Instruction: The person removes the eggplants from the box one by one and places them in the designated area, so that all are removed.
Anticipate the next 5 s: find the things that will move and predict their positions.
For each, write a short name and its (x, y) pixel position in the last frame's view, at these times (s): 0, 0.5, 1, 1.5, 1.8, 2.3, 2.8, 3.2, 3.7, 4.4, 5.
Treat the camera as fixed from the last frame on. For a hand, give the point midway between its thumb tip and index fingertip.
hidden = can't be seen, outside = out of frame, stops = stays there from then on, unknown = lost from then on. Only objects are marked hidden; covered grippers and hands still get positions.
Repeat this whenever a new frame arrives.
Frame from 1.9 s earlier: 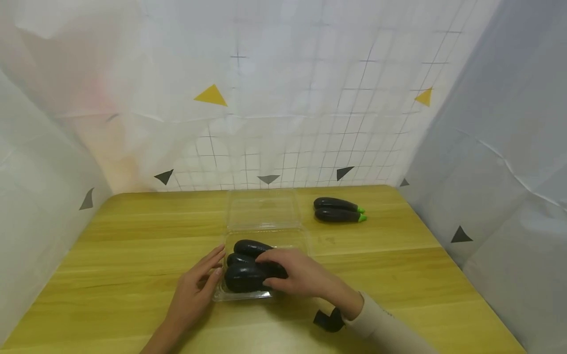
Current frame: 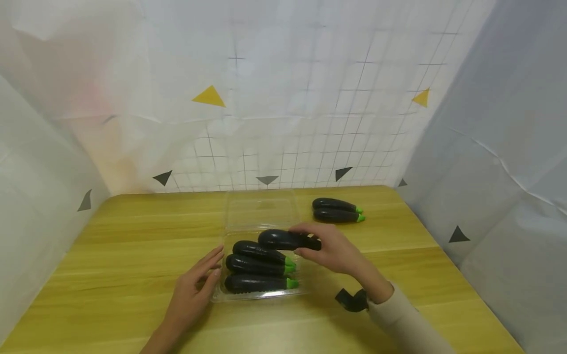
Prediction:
dark purple eggplant with green stem: (291, 241) (300, 232) (306, 227) (314, 223) (320, 221) (326, 220) (333, 221) (337, 224) stops
right hand: (298, 243) (308, 234) (315, 229) (322, 225) (327, 223) (333, 221) (341, 222) (345, 224) (346, 227) (351, 225) (355, 223)

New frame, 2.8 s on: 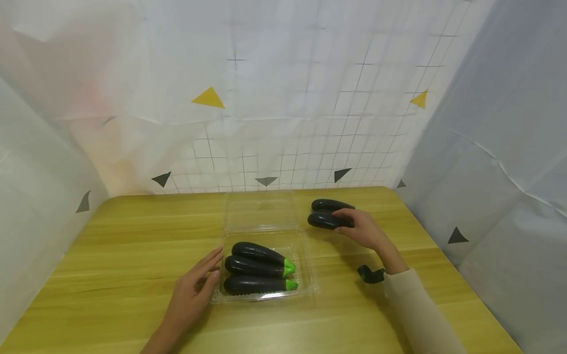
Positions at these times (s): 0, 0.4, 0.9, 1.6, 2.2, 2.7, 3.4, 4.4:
right hand: (340, 223) (344, 225) (345, 228) (351, 226) (354, 224) (352, 222) (342, 215) (315, 221)

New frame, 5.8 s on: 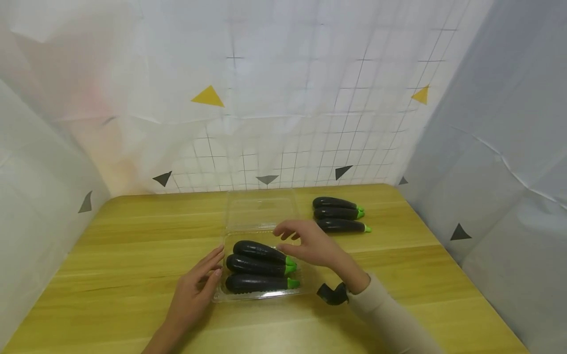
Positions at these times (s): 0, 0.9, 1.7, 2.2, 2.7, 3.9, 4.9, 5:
dark purple eggplant with green stem: (261, 252) (261, 252) (263, 250) (261, 249) (265, 242) (282, 231) (301, 229) (304, 229)
right hand: (281, 242) (275, 251) (275, 255) (275, 251) (281, 244) (299, 233) (320, 233) (322, 233)

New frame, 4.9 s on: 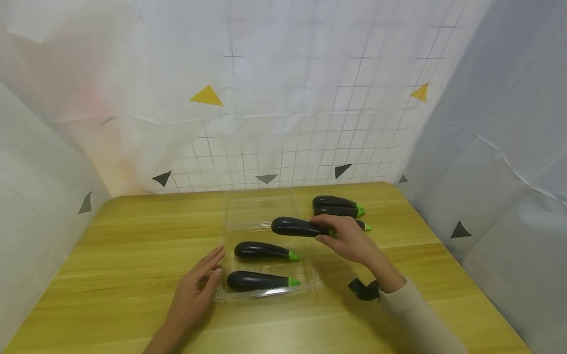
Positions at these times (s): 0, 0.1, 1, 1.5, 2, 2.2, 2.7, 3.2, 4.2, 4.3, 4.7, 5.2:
dark purple eggplant with green stem: (301, 228) (304, 228) (324, 223) (333, 226) (340, 230) (344, 232) (346, 237) stops
right hand: (319, 232) (322, 232) (342, 227) (351, 230) (357, 232) (361, 234) (364, 239) stops

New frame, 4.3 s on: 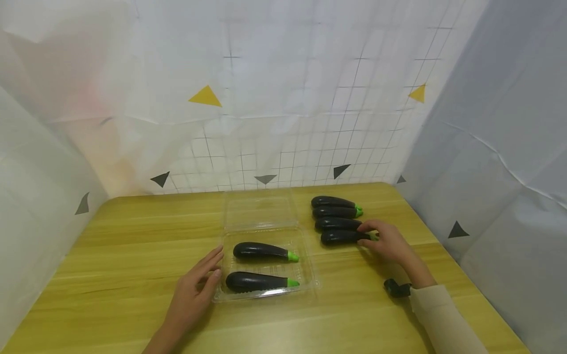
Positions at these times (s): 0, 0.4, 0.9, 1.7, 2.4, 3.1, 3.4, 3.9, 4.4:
right hand: (364, 236) (364, 236) (364, 238) (363, 238) (345, 229) (308, 225) (299, 229) (288, 236) (283, 244)

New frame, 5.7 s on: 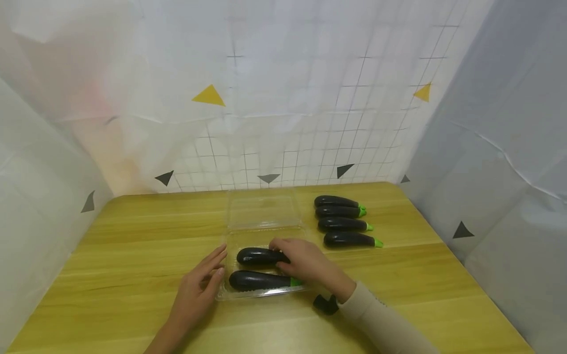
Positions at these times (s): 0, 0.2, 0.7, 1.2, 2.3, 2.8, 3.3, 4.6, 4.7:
dark purple eggplant with green stem: (268, 257) (267, 256) (267, 251) (268, 247) (283, 233) (295, 234) (304, 233) (332, 241) (334, 241)
right hand: (280, 258) (279, 257) (278, 251) (279, 248) (295, 235) (307, 235) (317, 235) (343, 245) (345, 244)

